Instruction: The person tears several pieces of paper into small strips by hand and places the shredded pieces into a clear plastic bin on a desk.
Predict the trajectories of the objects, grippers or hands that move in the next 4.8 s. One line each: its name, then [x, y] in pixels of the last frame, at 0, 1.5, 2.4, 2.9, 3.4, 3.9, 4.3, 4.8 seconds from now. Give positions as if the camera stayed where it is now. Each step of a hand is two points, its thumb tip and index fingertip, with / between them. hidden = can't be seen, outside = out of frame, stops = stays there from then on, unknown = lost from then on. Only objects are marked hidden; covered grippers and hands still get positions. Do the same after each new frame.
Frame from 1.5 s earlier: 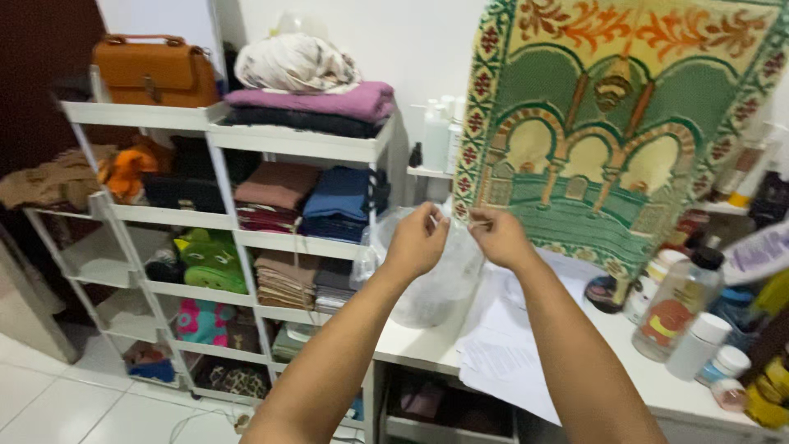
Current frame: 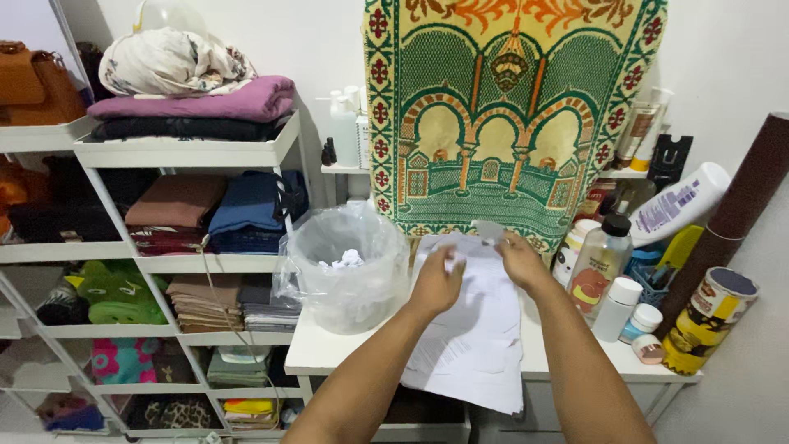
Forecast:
small white paper scrap: [489, 231] hidden [492, 252] [481, 242] [475, 242] [438, 232] [373, 211] hidden
left hand: [465, 264]/[455, 245] [460, 224]/[476, 244] [480, 241]/[497, 228] [479, 245]/[479, 256] [466, 260]/[465, 232] [430, 229]/[436, 226] [361, 216]/[369, 212] [384, 243]/[383, 233]
right hand: [501, 243]/[496, 239] [566, 238]/[507, 232] [491, 254]/[490, 248] [481, 263]/[491, 224] [478, 253]/[475, 252] [437, 247]/[441, 237] [375, 213]/[382, 212] [419, 225]/[423, 209]

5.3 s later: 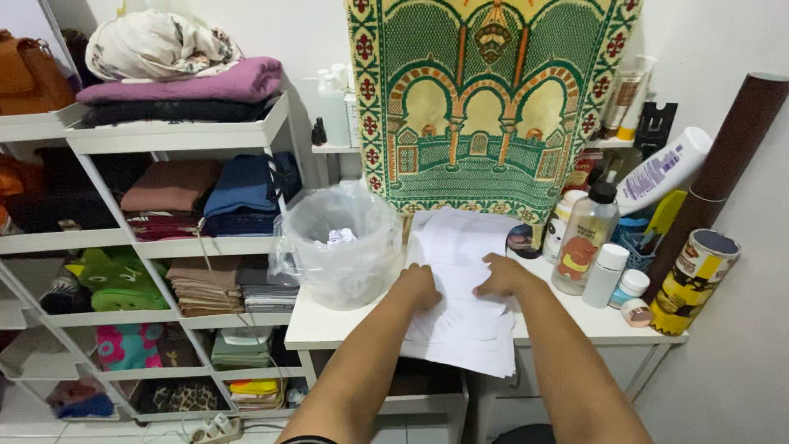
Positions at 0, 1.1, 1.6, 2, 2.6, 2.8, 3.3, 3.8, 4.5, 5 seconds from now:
small white paper scrap: [457, 281] [448, 294] [479, 209] [496, 216] [450, 211] [447, 212] [439, 214] [432, 216] [443, 217] [419, 224]
left hand: [438, 296]/[424, 275] [439, 280]/[429, 276] [455, 219]/[456, 218] [475, 241]/[478, 229] [427, 211]/[462, 198] [419, 207]/[440, 217] [432, 209]/[447, 208] [419, 209]/[436, 209] [430, 238]/[433, 213] [416, 230]/[411, 235]
right hand: [477, 296]/[488, 260] [462, 310]/[460, 294] [504, 189]/[498, 185] [498, 196]/[498, 194] [453, 215]/[454, 182] [436, 238]/[435, 192] [551, 181]/[506, 178] [456, 217]/[454, 203] [443, 218]/[445, 211] [428, 214]/[427, 226]

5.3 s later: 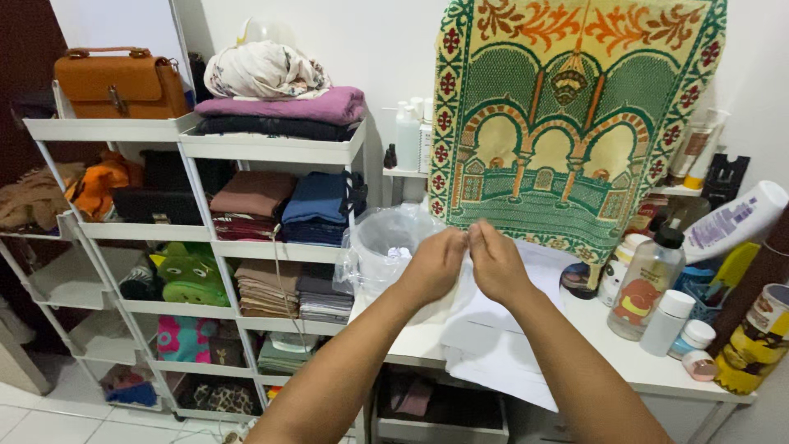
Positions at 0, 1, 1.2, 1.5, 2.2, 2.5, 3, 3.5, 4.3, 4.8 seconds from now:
printed white paper sheet: hidden [492, 265] [492, 265] [492, 265] [531, 269] [535, 269] [541, 292] [562, 285] [587, 271] [584, 273]
white paper sheet: hidden hidden hidden hidden hidden hidden hidden [514, 220] [530, 227] hidden
left hand: [462, 233]/[464, 244] [393, 223]/[391, 224] [395, 223]/[390, 227] [402, 225]/[393, 228] [494, 240]/[481, 221] [520, 224]/[516, 215] [530, 234]/[513, 235] [494, 223]/[493, 231] [531, 238]/[516, 220] [559, 223]/[554, 219]
right hand: [472, 232]/[474, 244] [413, 223]/[421, 206] [413, 215]/[424, 201] [490, 225]/[497, 215] [545, 220]/[546, 221] [570, 203]/[571, 200] [575, 217]/[580, 215] [601, 216]/[602, 210] [618, 223]/[621, 218] [614, 218]/[627, 183]

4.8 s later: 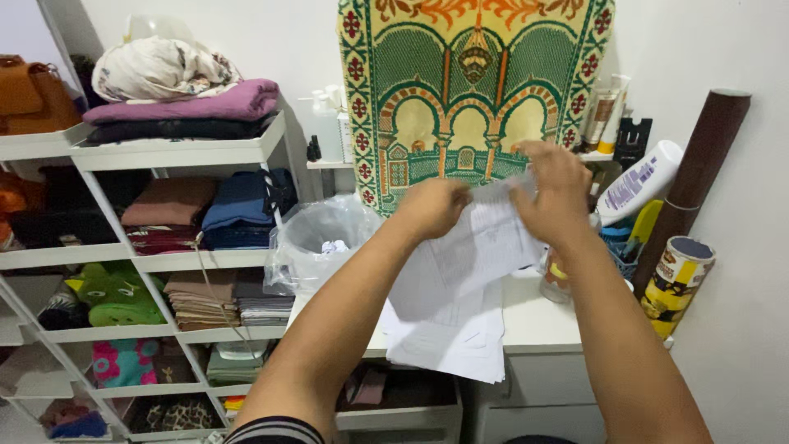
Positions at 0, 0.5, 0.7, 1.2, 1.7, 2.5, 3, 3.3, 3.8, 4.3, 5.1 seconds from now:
printed white paper sheet: [471, 247] [407, 283] [397, 281] [391, 289] [361, 298] [388, 272] [405, 282] [410, 287] [409, 299] [394, 296] [379, 269]
torn white paper piece: hidden hidden hidden [471, 247] [514, 197] [451, 300] hidden hidden hidden hidden hidden
torn white paper piece: hidden hidden hidden hidden hidden hidden hidden hidden hidden [513, 212] [475, 279]
left hand: [469, 200]/[467, 197] [431, 214]/[424, 216] [419, 210]/[418, 209] [416, 216]/[405, 220] [374, 215]/[367, 218] [368, 215]/[364, 211] [393, 221]/[390, 225] [416, 229]/[410, 206] [428, 228]/[423, 228] [362, 209]/[359, 213] [354, 204]/[355, 208]
right hand: [515, 190]/[522, 155] [440, 208]/[442, 209] [426, 200]/[431, 204] [452, 198]/[457, 193] [527, 179]/[537, 170] [453, 300]/[467, 286] [461, 215]/[465, 185] [450, 214]/[453, 211] [443, 223]/[448, 223] [552, 191]/[553, 190] [495, 267]/[495, 266]

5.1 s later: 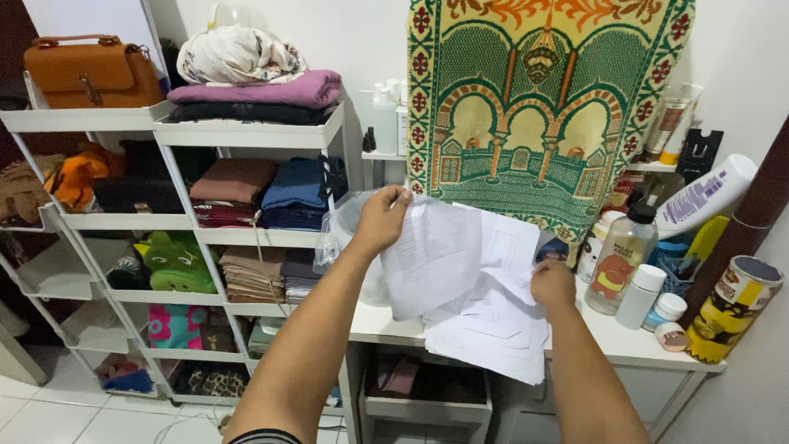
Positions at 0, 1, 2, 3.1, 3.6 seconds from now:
printed white paper sheet: [432, 259] [488, 264] [532, 246] [580, 223] [558, 233]
torn printed paper strip: hidden hidden [432, 222] [488, 257] [481, 252]
left hand: [408, 194]/[408, 198] [465, 214]/[459, 217] [387, 184]/[387, 201] [460, 254]/[457, 252] [453, 257]/[448, 247]
right hand: [538, 272]/[537, 271] [477, 220]/[494, 223] [551, 208]/[558, 211] [621, 209]/[625, 204] [597, 217]/[601, 217]

